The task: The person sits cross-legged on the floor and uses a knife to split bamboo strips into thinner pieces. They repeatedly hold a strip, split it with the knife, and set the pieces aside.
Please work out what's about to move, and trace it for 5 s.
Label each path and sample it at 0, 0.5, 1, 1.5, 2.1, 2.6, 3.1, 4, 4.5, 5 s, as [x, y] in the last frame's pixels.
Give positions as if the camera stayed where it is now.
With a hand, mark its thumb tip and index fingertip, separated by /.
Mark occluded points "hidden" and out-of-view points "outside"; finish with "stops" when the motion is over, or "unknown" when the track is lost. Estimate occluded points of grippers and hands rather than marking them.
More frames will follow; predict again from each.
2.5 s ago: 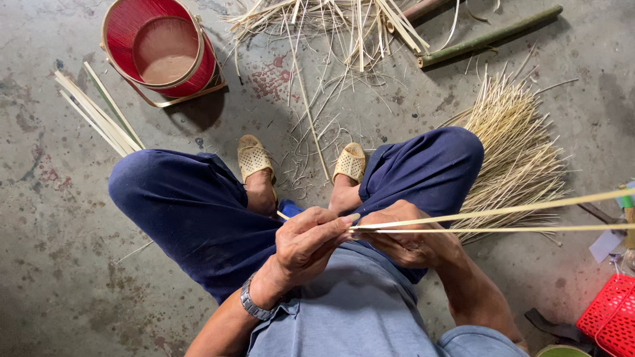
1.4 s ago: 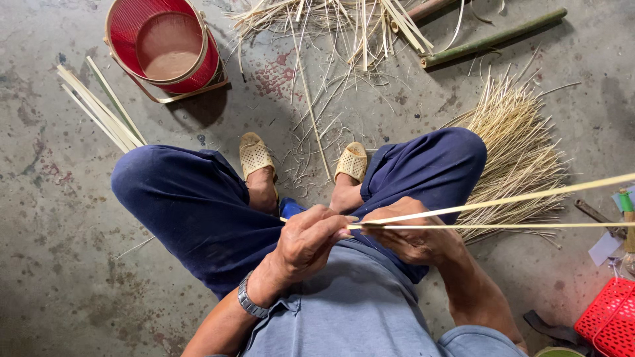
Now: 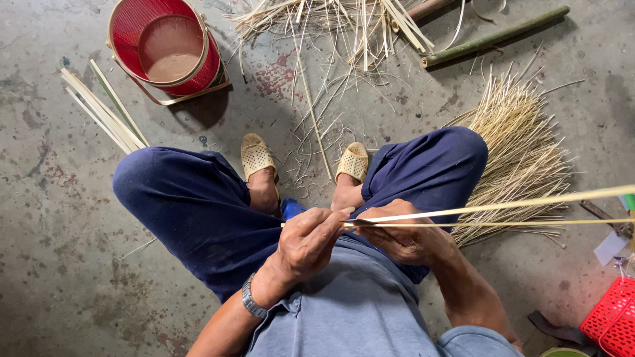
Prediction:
dark-bladed knife with wooden handle: [361, 223] [365, 224] [354, 223] [360, 214] [344, 233] [372, 238] [388, 196] [475, 223] [370, 211] [407, 194]
thin pale bamboo strip: [451, 218] [461, 218] [465, 212] [475, 203] [441, 131] [378, 107] [333, 80] [255, 36] [288, 103] [258, 81]
left hand: [345, 225]/[347, 209] [330, 228]/[328, 211] [339, 237]/[350, 205] [333, 228]/[340, 216] [374, 201]/[393, 196] [365, 135]/[377, 137] [351, 115]/[358, 109] [310, 131]/[314, 118] [290, 96]/[299, 73] [262, 56]/[264, 21]
right hand: [359, 235]/[367, 232] [362, 233]/[365, 230] [350, 235]/[356, 232] [353, 229]/[352, 223] [347, 244]/[335, 232] [341, 261]/[342, 252] [363, 195]/[361, 191] [466, 196]/[463, 205] [354, 214]/[359, 215] [391, 188]/[380, 177]

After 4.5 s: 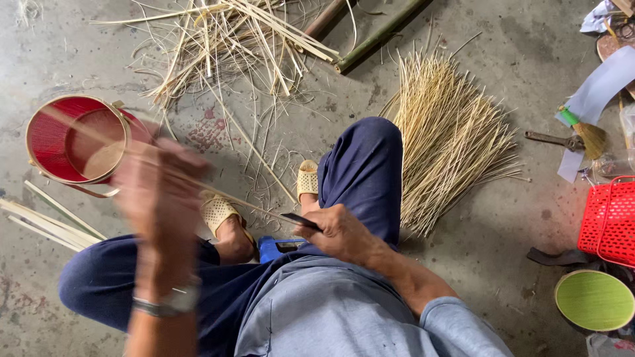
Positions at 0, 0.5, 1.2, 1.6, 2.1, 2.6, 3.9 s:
dark-bladed knife with wooden handle: [310, 224] [334, 196] [364, 204] [353, 246] [341, 258] [339, 258] [344, 290]
thin pale bamboo strip: [164, 169] [97, 171] [246, 222] [257, 230] stops
left hand: [159, 163]/[164, 138] [93, 149]/[72, 123] [321, 220]/[320, 199] [326, 252]/[320, 236] [324, 267]/[318, 245] [322, 265]/[317, 246] [324, 283]/[317, 268]
right hand: [294, 233]/[301, 231] [313, 198]/[307, 190] [350, 208]/[338, 201] [352, 253]/[343, 241] [342, 267]/[329, 255] [336, 264]/[327, 253] [344, 290]/[333, 276]

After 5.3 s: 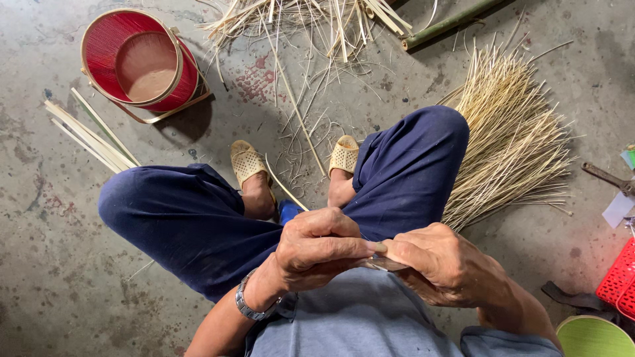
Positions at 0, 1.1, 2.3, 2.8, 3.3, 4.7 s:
dark-bladed knife with wooden handle: [387, 263] [377, 256] [382, 236] [394, 228] [377, 224] [390, 225]
thin pale bamboo strip: [306, 209] [303, 217] [310, 223] [351, 222] [372, 224] [416, 225]
left hand: [370, 260]/[371, 246] [363, 258]/[365, 231] [351, 235]/[355, 221] [346, 234]/[351, 210] [359, 233]/[364, 211] [340, 228]/[337, 216]
right hand: [387, 272]/[380, 251] [384, 267]/[380, 248] [378, 245]/[374, 233] [388, 237]/[381, 228] [373, 239]/[369, 231] [382, 233]/[385, 229]

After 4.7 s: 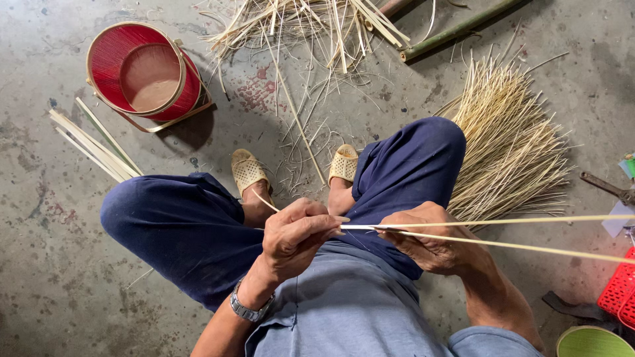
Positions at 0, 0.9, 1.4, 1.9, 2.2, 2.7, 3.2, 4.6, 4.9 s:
dark-bladed knife with wooden handle: [391, 229] [389, 225] [370, 231] [375, 216] [369, 224] [379, 212] [361, 213] [360, 218] [352, 218]
thin pale bamboo strip: [417, 229] [426, 225] [436, 229] [439, 211] [450, 216] [450, 207] [459, 200] [469, 200] [478, 198]
left hand: [341, 232]/[339, 220] [338, 231]/[338, 215] [348, 236]/[352, 225] [333, 228]/[333, 213] [339, 231]/[342, 222] [334, 226]/[334, 213] [341, 226]/[340, 212] [331, 228]/[332, 219] [338, 228]/[341, 218]
right hand: [382, 237]/[386, 233] [384, 233]/[382, 230] [362, 238]/[369, 238] [372, 232]/[363, 220] [365, 236]/[362, 232] [374, 227]/[364, 219] [359, 226]/[353, 222] [355, 231]/[351, 227] [351, 231]/[350, 230]

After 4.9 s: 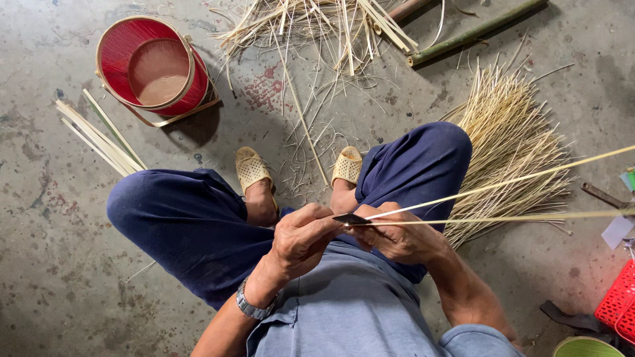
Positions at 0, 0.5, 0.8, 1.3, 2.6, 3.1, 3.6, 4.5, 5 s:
dark-bladed knife with wooden handle: [355, 220] [364, 217] [350, 221] [359, 216] [377, 235] [395, 197] [473, 203] [509, 198] [398, 171]
thin pale bamboo strip: [481, 203] [482, 201] [481, 195] [479, 200] [389, 95] [355, 92] [480, 82] hidden hidden
left hand: [341, 229]/[344, 220] [327, 230]/[329, 220] [336, 229]/[339, 220] [323, 231]/[327, 219] [366, 146]/[372, 149] [362, 111]/[366, 108] [411, 136]/[417, 133] [311, 158]/[310, 162] [311, 146]/[306, 147]
right hand: [353, 233]/[352, 232] [357, 231]/[353, 227] [348, 233]/[350, 233] [356, 234]/[349, 224] [337, 257]/[333, 253] [369, 189]/[364, 184] [455, 185]/[453, 188] [498, 177]/[490, 182] [391, 145]/[375, 147]

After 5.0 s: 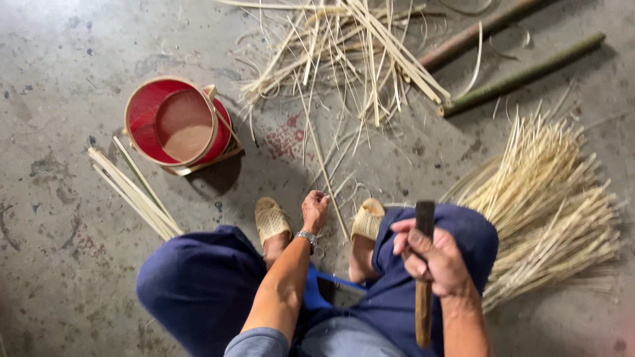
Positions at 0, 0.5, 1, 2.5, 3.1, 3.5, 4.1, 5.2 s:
dark-bladed knife with wooden handle: [424, 263] [396, 243] [394, 242] [344, 318] outside outside outside outside
thin pale bamboo strip: [323, 167] [317, 171] [319, 173] outside outside outside outside outside
left hand: [329, 191]/[324, 191] [324, 178]/[314, 176] [319, 175]/[316, 174] outside outside outside outside outside
right hand: [416, 232]/[398, 227] [378, 245]/[366, 241] [374, 248]/[364, 242] [325, 326]/[327, 310] [427, 339]/[409, 320] outside outside outside

